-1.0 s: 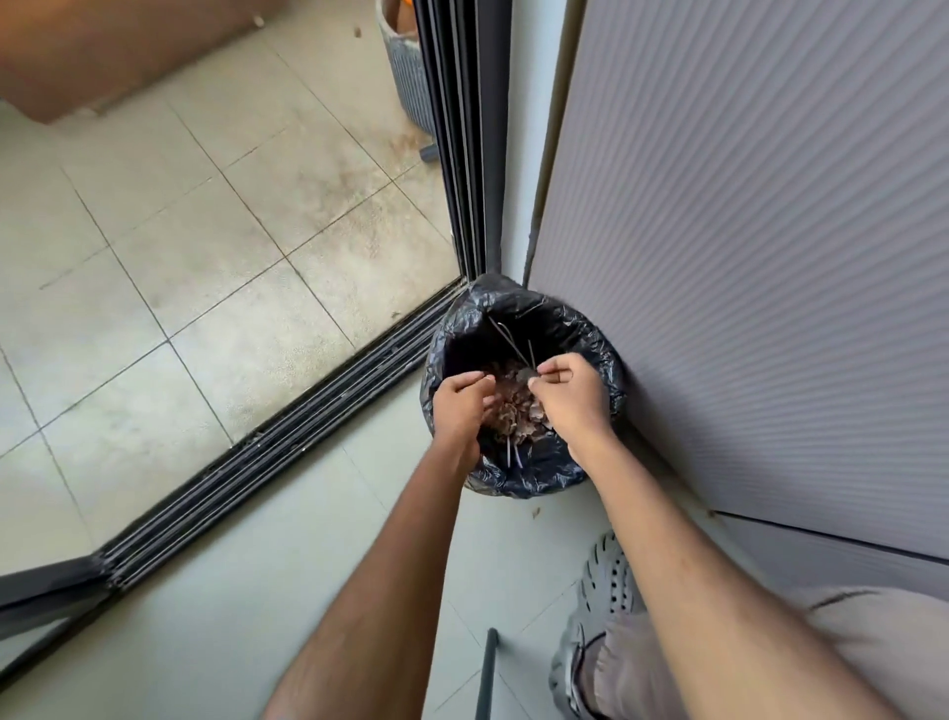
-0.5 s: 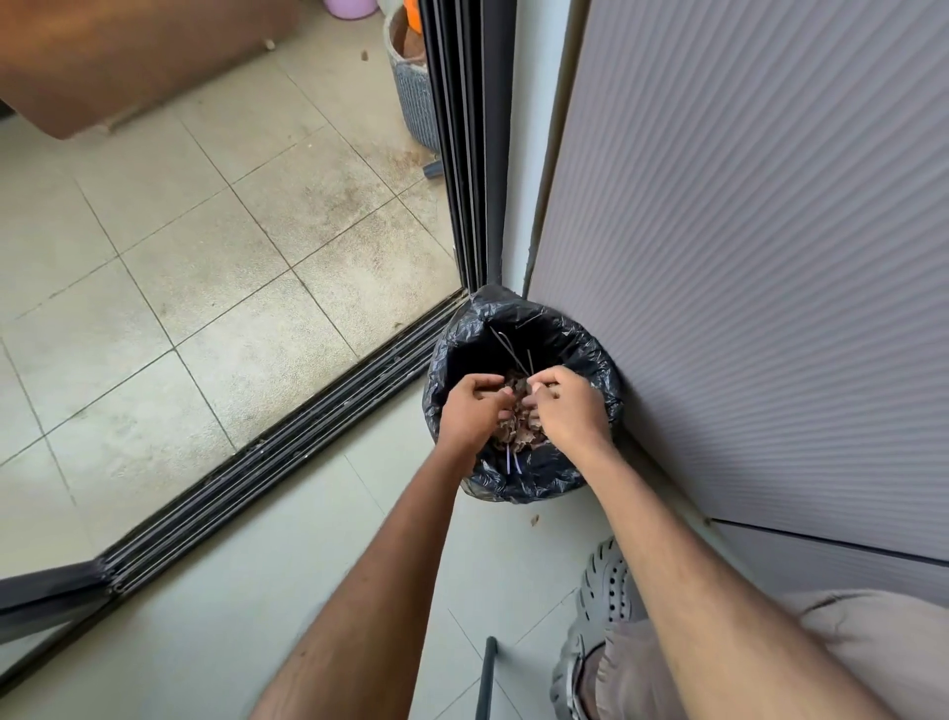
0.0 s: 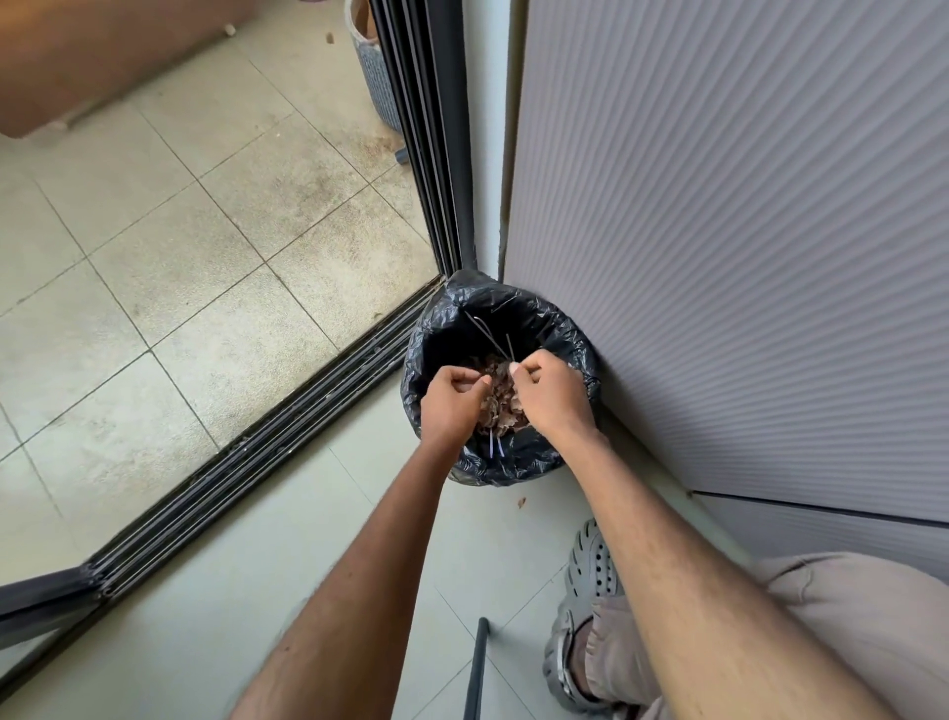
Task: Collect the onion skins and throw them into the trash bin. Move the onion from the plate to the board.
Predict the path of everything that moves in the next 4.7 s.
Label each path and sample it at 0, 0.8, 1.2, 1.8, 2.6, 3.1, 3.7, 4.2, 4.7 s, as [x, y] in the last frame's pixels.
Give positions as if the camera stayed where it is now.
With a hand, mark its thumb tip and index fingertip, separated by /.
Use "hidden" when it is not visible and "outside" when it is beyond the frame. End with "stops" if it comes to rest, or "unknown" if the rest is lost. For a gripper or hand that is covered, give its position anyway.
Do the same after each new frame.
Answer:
left hand: [485, 385]/[480, 379] [475, 370]/[475, 333] [484, 211]/[457, 132] unknown
right hand: [520, 367]/[515, 372] [506, 353]/[501, 340] [539, 187]/[547, 118] unknown

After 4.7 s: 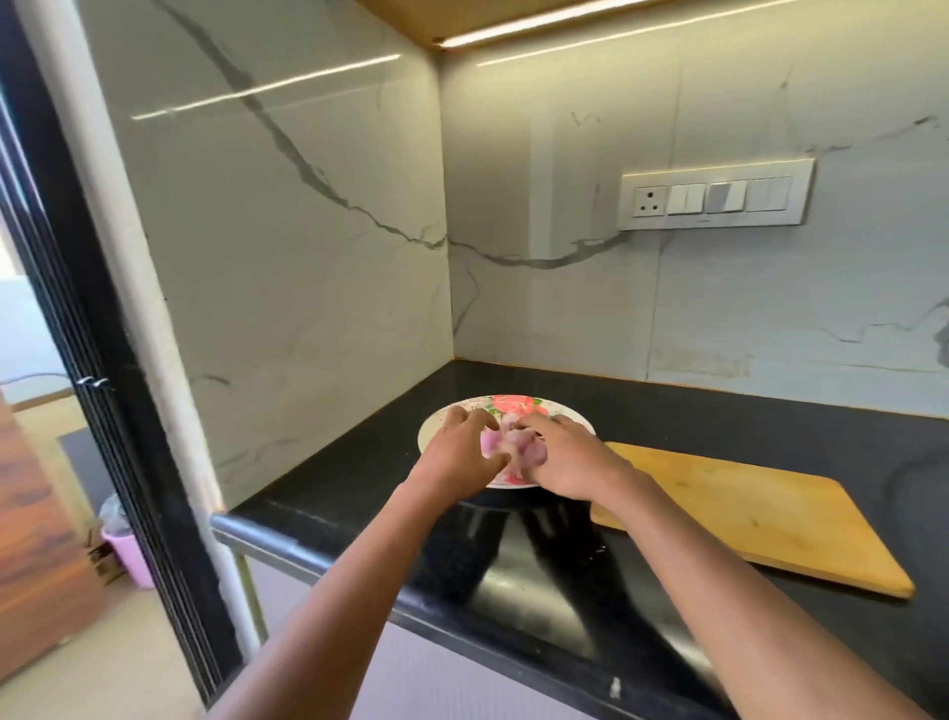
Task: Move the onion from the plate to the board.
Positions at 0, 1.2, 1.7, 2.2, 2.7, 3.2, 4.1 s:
pale peeled onion: hidden [712, 480] [737, 490] stops
large pink peeled onion: [531, 454] [788, 504] [797, 511] [800, 514] [813, 526] stops
medium pink peeled onion: [515, 439] [775, 477] [780, 484] [782, 484] [775, 490] stops
round purple peeled onion: [491, 442] [491, 442] [491, 442] [491, 442] [491, 442] [486, 434] [691, 493]
small pink peeled onion: [516, 427] [516, 427] [516, 427] [516, 427] [516, 427] [512, 425] [719, 449]
left hand: [505, 457]/[495, 428] [726, 497]/[720, 461] [749, 514]/[747, 467] [749, 499]/[739, 464] [663, 448]/[656, 424] [494, 446]/[484, 414] [702, 507]/[683, 474]
right hand: [522, 466]/[511, 422] [749, 520]/[748, 449] [767, 540]/[759, 448] [760, 542]/[756, 450] [730, 446]/[737, 415] [512, 429]/[506, 399] [712, 462]/[707, 447]

